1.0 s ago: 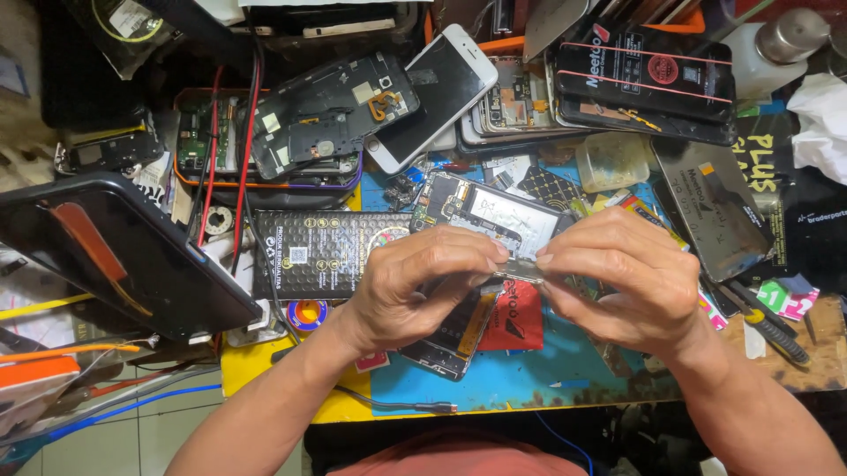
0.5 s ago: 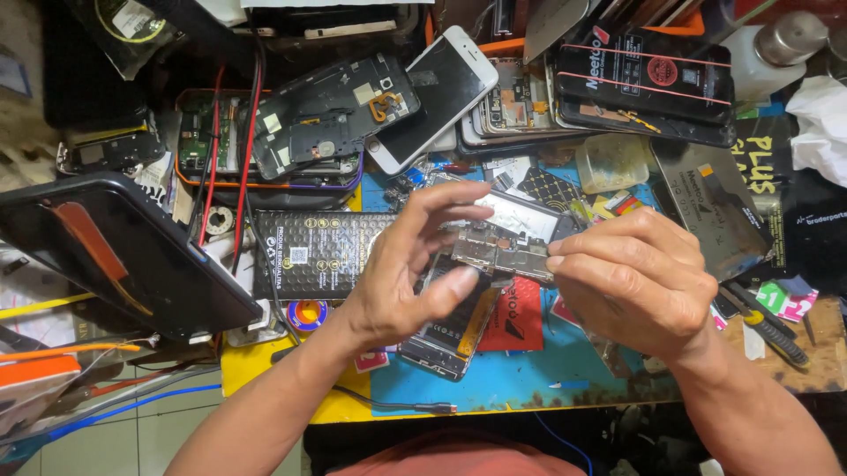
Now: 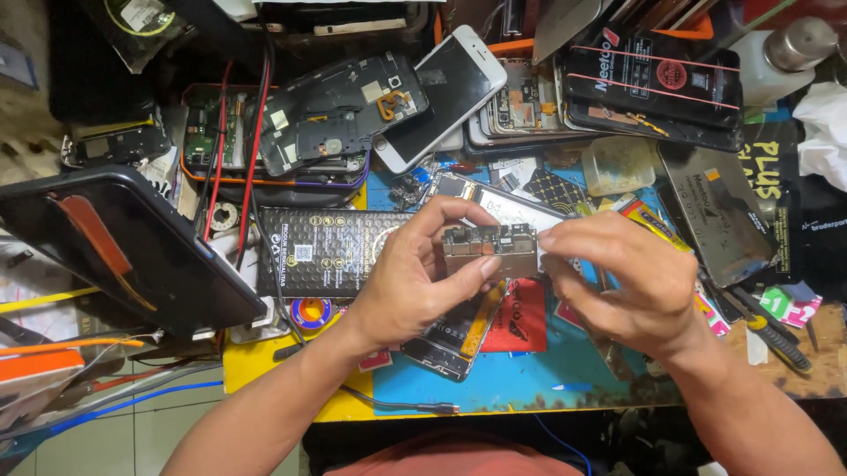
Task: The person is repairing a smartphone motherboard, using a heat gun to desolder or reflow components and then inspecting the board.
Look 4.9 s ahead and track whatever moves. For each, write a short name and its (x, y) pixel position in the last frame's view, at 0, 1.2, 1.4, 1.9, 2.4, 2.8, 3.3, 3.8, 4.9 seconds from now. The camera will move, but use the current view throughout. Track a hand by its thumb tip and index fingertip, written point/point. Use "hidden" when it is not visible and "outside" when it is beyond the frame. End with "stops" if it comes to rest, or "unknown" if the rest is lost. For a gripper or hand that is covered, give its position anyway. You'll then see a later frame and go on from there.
smartphone motherboard: (491, 250) (498, 261) (500, 257) (510, 276) (514, 282) (483, 263) (486, 273) (529, 249) (526, 256)
left hand: (496, 266)/(492, 229) (502, 274)/(502, 255) (498, 267)/(498, 251) (510, 282)/(509, 271) (513, 284)/(513, 281) (480, 234)/(477, 208) (487, 245)/(487, 222) (481, 243)/(494, 232) (500, 264)/(513, 257)
right hand: (548, 263)/(547, 248) (539, 268)/(543, 256) (544, 269)/(548, 256) (537, 282)/(541, 272) (537, 278)/(543, 282) (530, 259)/(529, 245) (508, 282)/(505, 274) (550, 264)/(552, 240) (544, 257)/(532, 249)

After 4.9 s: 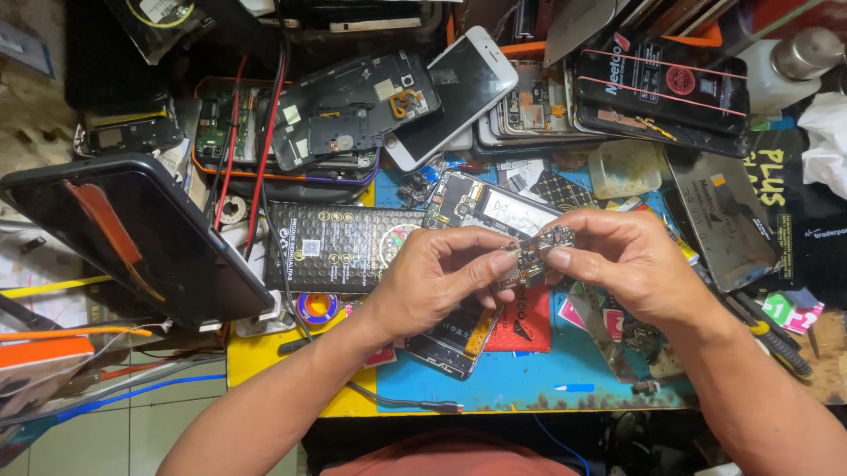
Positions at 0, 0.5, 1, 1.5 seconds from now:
smartphone motherboard: (533, 257) (539, 258) (504, 216) (508, 211)
left hand: (508, 263)/(521, 257) (508, 264)/(521, 255) (480, 238)/(450, 220) (495, 291)/(441, 256)
right hand: (551, 258)/(539, 249) (543, 271)/(538, 252) (567, 215)/(560, 197) (544, 219)/(535, 197)

